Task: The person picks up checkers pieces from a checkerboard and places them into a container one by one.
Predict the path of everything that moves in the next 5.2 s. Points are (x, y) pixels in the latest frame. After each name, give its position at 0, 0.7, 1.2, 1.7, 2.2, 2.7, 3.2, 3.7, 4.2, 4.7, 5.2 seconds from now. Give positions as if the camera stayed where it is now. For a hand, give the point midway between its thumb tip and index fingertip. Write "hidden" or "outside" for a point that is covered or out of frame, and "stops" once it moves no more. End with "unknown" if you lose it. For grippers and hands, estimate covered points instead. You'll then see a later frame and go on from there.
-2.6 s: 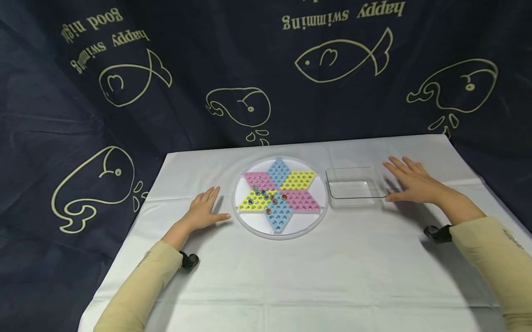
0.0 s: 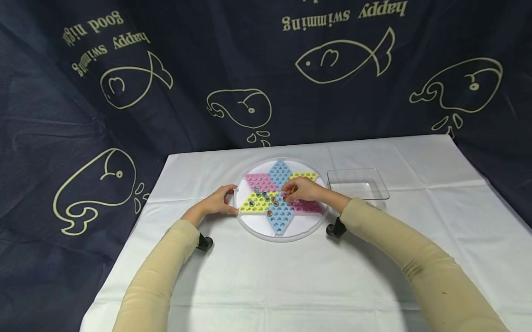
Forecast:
red glass marble: (285, 198) (285, 197) (285, 198) (285, 196) (289, 192) (296, 184) (305, 178) (318, 172) (329, 170) (339, 167) (346, 165)
right hand: (289, 197) (289, 201) (289, 201) (289, 201) (294, 196) (301, 188) (311, 181) (322, 175) (331, 171) (342, 167) (348, 166)

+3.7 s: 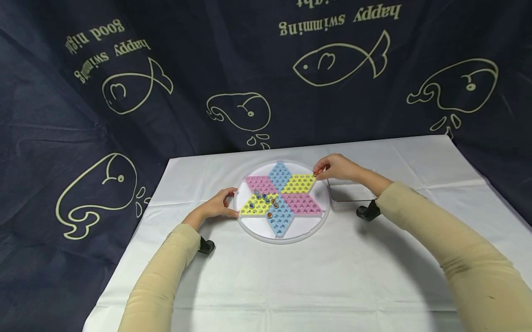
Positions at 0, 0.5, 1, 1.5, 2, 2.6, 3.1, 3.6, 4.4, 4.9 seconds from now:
red glass marble: (316, 173) (326, 171) (336, 168) (343, 166) (349, 167) (359, 169) (365, 171) (370, 173) (338, 202) (338, 202)
right hand: (321, 177) (329, 172) (340, 168) (347, 167) (353, 168) (362, 170) (368, 171) (373, 174) (373, 172) (355, 168)

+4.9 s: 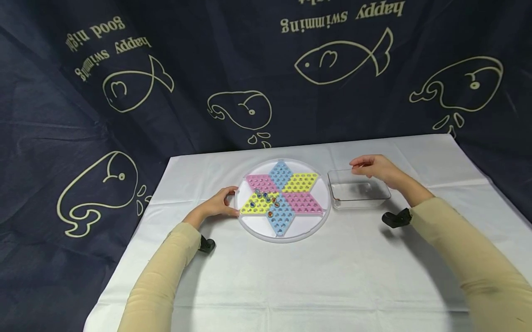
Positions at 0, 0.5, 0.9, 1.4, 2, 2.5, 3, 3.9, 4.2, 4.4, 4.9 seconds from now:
amber glass marble: (277, 203) (277, 203) (277, 203) (277, 203) (277, 203) (277, 203) (276, 204) (278, 202) (278, 201) (279, 198) (287, 187)
right hand: (357, 167) (330, 169) (314, 170) (297, 180) (283, 197) (282, 205) (281, 208) (283, 206) (282, 205) (283, 201) (291, 189)

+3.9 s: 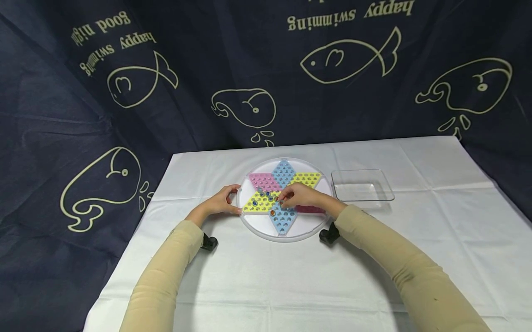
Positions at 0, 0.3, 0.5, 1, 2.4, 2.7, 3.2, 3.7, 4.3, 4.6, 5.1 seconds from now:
amber glass marble: (281, 201) (281, 200) (282, 198) (290, 187) (333, 169) (342, 167) (354, 166) (364, 168) (373, 171) (340, 197) (340, 197)
right hand: (286, 206) (285, 204) (286, 200) (294, 188) (337, 170) (347, 169) (357, 169) (368, 170) (378, 173) (378, 172) (372, 169)

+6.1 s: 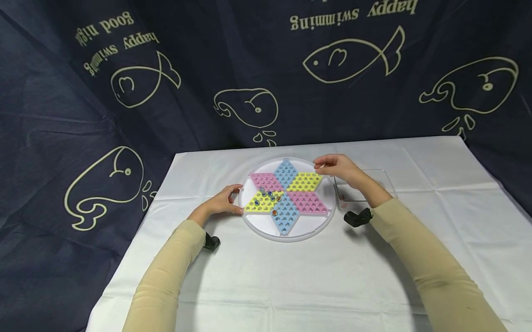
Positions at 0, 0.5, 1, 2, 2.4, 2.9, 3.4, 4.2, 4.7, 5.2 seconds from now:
orange glass marble: (278, 199) (278, 199) (278, 199) (278, 199) (278, 199) (278, 198) (278, 197) (278, 194) (281, 189) (288, 179)
right hand: (321, 167) (303, 170) (290, 175) (281, 194) (282, 198) (283, 201) (284, 201) (283, 197) (285, 191) (292, 182)

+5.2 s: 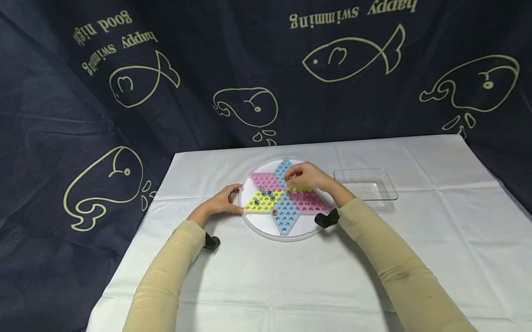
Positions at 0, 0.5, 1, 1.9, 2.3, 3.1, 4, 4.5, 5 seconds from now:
orange glass marble: (288, 179) (299, 171) (315, 168) (341, 165) (353, 165) (369, 170) (344, 193) (344, 193) hidden
right hand: (291, 181) (302, 173) (319, 170) (346, 166) (357, 166) (374, 170) (351, 168) (315, 173) (292, 192)

